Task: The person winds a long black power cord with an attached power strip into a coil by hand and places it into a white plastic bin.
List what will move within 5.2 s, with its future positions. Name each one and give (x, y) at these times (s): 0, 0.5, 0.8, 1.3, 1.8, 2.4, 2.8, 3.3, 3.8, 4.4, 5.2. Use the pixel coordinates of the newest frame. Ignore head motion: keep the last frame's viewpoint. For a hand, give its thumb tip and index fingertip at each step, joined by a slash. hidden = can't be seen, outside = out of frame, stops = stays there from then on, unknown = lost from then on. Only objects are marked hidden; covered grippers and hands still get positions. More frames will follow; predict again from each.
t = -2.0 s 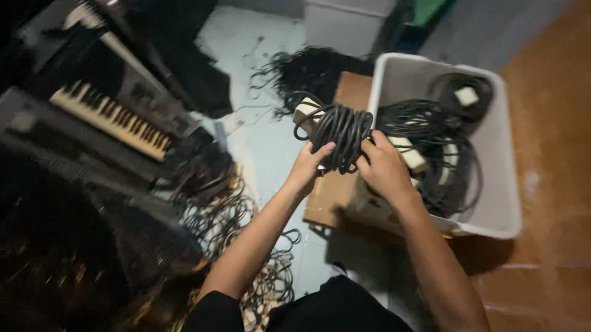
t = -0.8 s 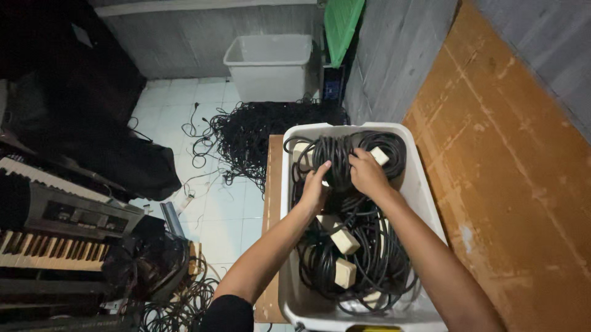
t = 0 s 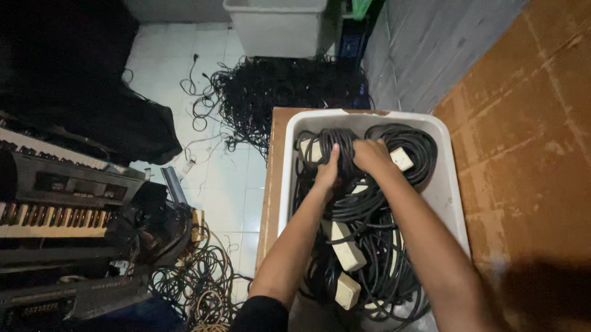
coiled black cord with power strip: (332, 153) (332, 154) (329, 155) (321, 155) (319, 179) hidden hidden hidden hidden hidden hidden
left hand: (335, 149)/(334, 165) (333, 147)/(330, 170) (330, 148)/(331, 171) (325, 164)/(326, 164) (232, 195)/(233, 185) outside outside outside outside outside outside
right hand: (358, 153)/(355, 152) (354, 154)/(354, 153) (351, 156)/(349, 156) (332, 155)/(339, 143) (236, 191)/(235, 177) outside/(52, 325) outside outside outside outside outside

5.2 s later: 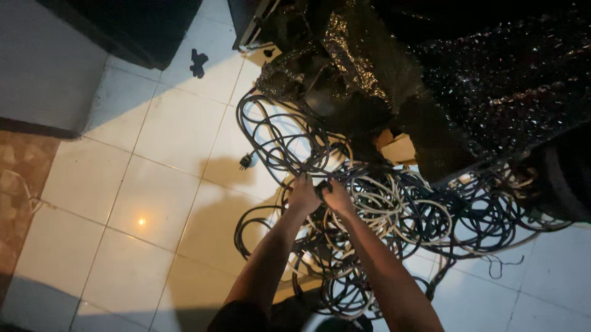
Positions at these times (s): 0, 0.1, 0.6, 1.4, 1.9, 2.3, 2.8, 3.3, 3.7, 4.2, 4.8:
white power strip with long black cord: hidden hidden hidden (340, 182) (367, 211) (375, 242) (433, 287) hidden hidden hidden hidden
left hand: (322, 193)/(307, 172) (320, 201)/(307, 175) (316, 198)/(306, 182) (315, 202)/(313, 191) (375, 237)/(373, 193) (383, 276)/(391, 239) outside/(408, 250) unknown
right hand: (322, 186)/(328, 177) (321, 186)/(323, 184) (322, 187)/(318, 191) (341, 185)/(331, 187) (359, 219)/(352, 217) (357, 265)/(355, 257) (428, 312)/(467, 269) unknown

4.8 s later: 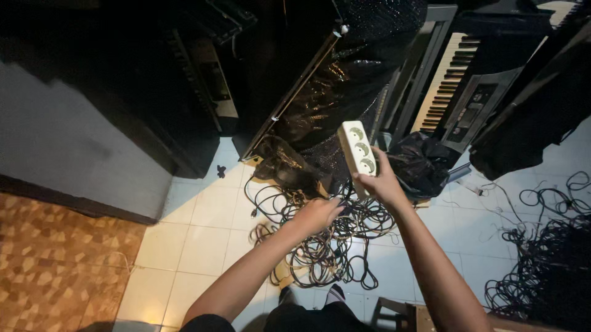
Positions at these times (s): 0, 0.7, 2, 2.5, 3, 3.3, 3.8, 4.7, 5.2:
white power strip with long black cord: (358, 157) (334, 216) (450, 97) (397, 157) (332, 221) (348, 211) (391, 159) (349, 194) (336, 219)
left hand: (342, 209)/(337, 206) (348, 168)/(357, 161) (331, 232)/(328, 231) (309, 186)/(303, 189) (320, 114)/(316, 108) (336, 167)/(333, 168) (339, 222)/(336, 220) (328, 209)/(333, 201) (331, 200)/(335, 203)
right hand: (357, 177)/(372, 149) (356, 234)/(347, 196) (434, 132)/(471, 125) (408, 174)/(422, 159) (350, 243)/(357, 206) (363, 235)/(377, 197) (381, 184)/(406, 171) (371, 205)/(371, 189) (353, 247)/(358, 210)

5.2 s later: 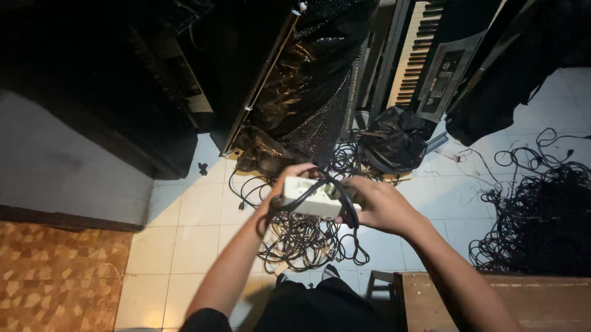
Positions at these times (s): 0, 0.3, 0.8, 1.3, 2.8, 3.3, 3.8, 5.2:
white power strip with long black cord: (319, 197) (347, 155) (405, 98) (311, 188) (365, 165) (322, 237) (341, 141) (309, 201)
left hand: (313, 179)/(318, 182) (313, 203)/(318, 214) (294, 184)/(293, 178) (320, 129)/(309, 135) (285, 231)/(284, 228) (282, 91)/(278, 102) (312, 154)/(311, 165) (304, 121)/(299, 123)
right hand: (336, 223)/(339, 186) (353, 185)/(371, 152) (397, 127)/(429, 113) (335, 204)/(333, 177) (387, 180)/(388, 168) (358, 236)/(343, 213) (342, 163)/(352, 144) (336, 211)/(322, 186)

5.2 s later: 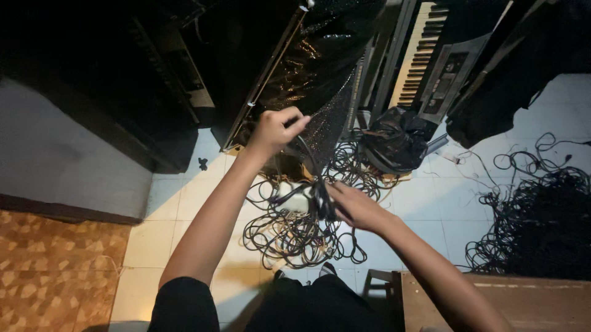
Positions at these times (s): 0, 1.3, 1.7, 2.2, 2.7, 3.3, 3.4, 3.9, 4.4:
white power strip with long black cord: (309, 199) (366, 131) (359, 140) (326, 182) (341, 152) (383, 108) (390, 109) (379, 128) (330, 164)
left hand: (307, 119)/(302, 120) (297, 218)/(295, 217) (313, 197)/(307, 190) (331, 110)/(308, 89) (326, 149)/(327, 146) (312, 198)/(311, 198) (306, 203)/(305, 200) (291, 183)/(286, 181) (325, 130)/(316, 117)
right hand: (336, 210)/(323, 184) (372, 153)/(384, 130) (371, 163)/(378, 137) (365, 196)/(350, 161) (357, 166)/(355, 140) (404, 130)/(409, 101) (409, 131)/(416, 102) (390, 145)/(401, 120) (357, 178)/(352, 150)

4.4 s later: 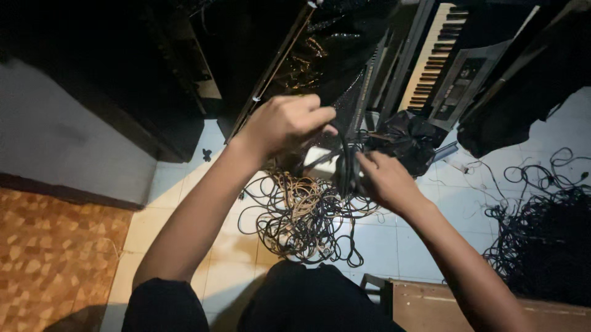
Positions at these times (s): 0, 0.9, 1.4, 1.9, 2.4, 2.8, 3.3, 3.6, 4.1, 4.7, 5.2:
white power strip with long black cord: (336, 167) (377, 118) (406, 114) (359, 145) (327, 190) (343, 162) (358, 175) (390, 133) (399, 119) (391, 123) (388, 147)
left hand: (333, 133)/(325, 120) (340, 169)/(345, 165) (320, 188)/(320, 180) (321, 148)/(319, 147) (316, 135)/(327, 127) (343, 145)/(349, 144) (316, 147)/(324, 142) (325, 168)/(321, 167) (298, 192)/(302, 197) (247, 128)/(255, 116) (299, 150)/(300, 142)
right hand: (362, 183)/(359, 155) (379, 143)/(390, 123) (410, 135)/(428, 115) (382, 169)/(383, 141) (347, 204)/(343, 177) (356, 179)/(355, 150) (372, 185)/(372, 164) (404, 153)/(404, 146) (405, 132)/(411, 119) (397, 141)/(406, 127) (386, 169)/(396, 154)

